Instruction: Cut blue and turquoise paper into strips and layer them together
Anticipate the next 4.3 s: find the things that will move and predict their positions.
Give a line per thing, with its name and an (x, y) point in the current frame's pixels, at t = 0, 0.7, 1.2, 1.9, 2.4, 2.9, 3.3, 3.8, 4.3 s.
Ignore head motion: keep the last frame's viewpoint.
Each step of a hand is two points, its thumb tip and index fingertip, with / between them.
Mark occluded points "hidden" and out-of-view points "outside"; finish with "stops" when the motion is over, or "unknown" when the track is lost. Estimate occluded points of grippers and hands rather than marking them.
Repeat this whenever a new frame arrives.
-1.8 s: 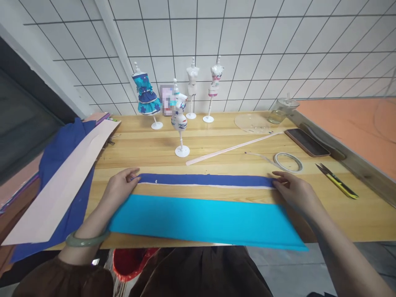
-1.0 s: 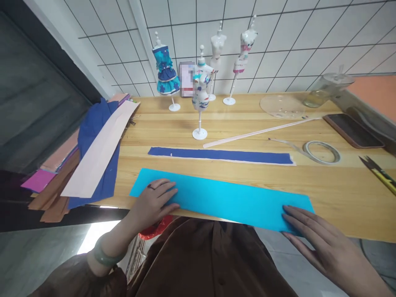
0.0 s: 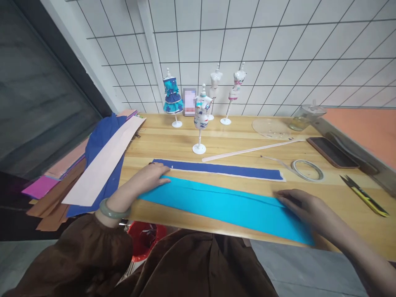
turquoise paper sheet: (222, 207) (220, 204) (221, 203) (214, 208) (206, 205) (194, 195) (187, 179) (192, 185) (196, 187)
left hand: (171, 179)/(171, 173) (178, 180)/(184, 181) (182, 172)/(183, 175) (180, 186)/(173, 186) (169, 184)/(164, 189) unknown
right hand: (281, 198)/(275, 196) (285, 214)/(276, 201) (283, 204)/(277, 195) (286, 205)/(283, 187) (282, 188)/(277, 180) (261, 197)/(262, 189) (237, 197)/(237, 185) (235, 193)/(237, 182) (240, 196)/(242, 185)

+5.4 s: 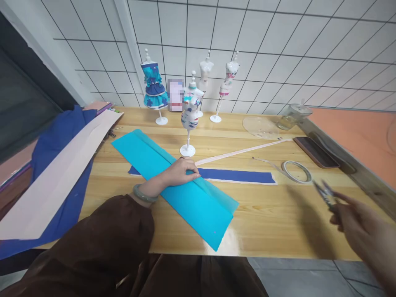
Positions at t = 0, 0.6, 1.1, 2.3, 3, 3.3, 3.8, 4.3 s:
yellow and black thread snips: (329, 198) (243, 211) (234, 204) (231, 202) (231, 201) (231, 201) (226, 197) (225, 197)
right hand: (331, 206)/(323, 197) (252, 217)/(247, 224) (242, 208)/(240, 217) (239, 206)/(238, 217) (240, 206)/(241, 219) (240, 207)/(240, 219) (235, 201)/(233, 212) (235, 203)/(234, 213)

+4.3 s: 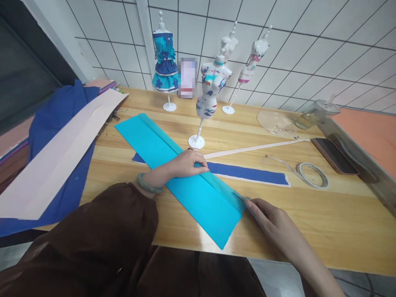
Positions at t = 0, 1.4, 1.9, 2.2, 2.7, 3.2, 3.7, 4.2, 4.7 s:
yellow and black thread snips: (239, 197) (237, 195) (235, 193) (231, 189) (229, 189) (230, 188) (223, 183) (220, 181) (221, 181)
right hand: (246, 202)/(242, 212) (243, 198)/(240, 210) (241, 197)/(236, 205) (236, 193)/(232, 199) (235, 192)/(230, 199) (235, 193)/(231, 200) (230, 188)/(226, 194) (226, 185)/(224, 192) (226, 185)/(225, 193)

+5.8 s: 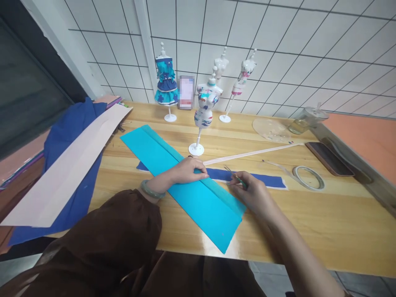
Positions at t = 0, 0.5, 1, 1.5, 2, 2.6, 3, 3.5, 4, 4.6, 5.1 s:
turquoise paper sheet: (188, 190) (191, 191) (192, 192) (187, 198) (185, 186) (183, 185) (189, 191) (188, 189) (188, 189) (189, 189) (191, 192)
yellow and black thread snips: (239, 179) (278, 184) (348, 191) stops
left hand: (208, 177)/(207, 178) (208, 177)/(208, 178) (209, 177)/(208, 173) (212, 202)/(208, 187) (181, 172)/(177, 153) (171, 154)/(163, 141) (200, 197)/(201, 184) (202, 196)/(207, 184) (202, 196)/(208, 185) (200, 196)/(206, 191) (195, 195)/(196, 198)

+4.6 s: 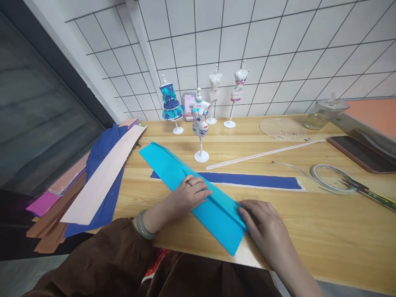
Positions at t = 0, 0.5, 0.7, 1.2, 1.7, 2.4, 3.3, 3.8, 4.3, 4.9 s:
turquoise paper sheet: (195, 193) (196, 196) (196, 199) (186, 203) (190, 218) (188, 212) (189, 215) stops
left hand: (206, 199)/(212, 194) (200, 198)/(201, 202) (197, 207)/(199, 209) (195, 237)/(202, 232) (189, 207)/(194, 197) (188, 171)/(187, 172) (174, 173)/(176, 176) (169, 179)/(176, 178) stops
right hand: (242, 211)/(238, 206) (239, 203)/(238, 209) (239, 203)/(235, 204) (247, 200)/(244, 194) (249, 198)/(248, 191) (247, 199)/(247, 188) (252, 206)/(243, 203) (255, 213)/(244, 203) (256, 215)/(243, 202) (259, 217)/(247, 202)

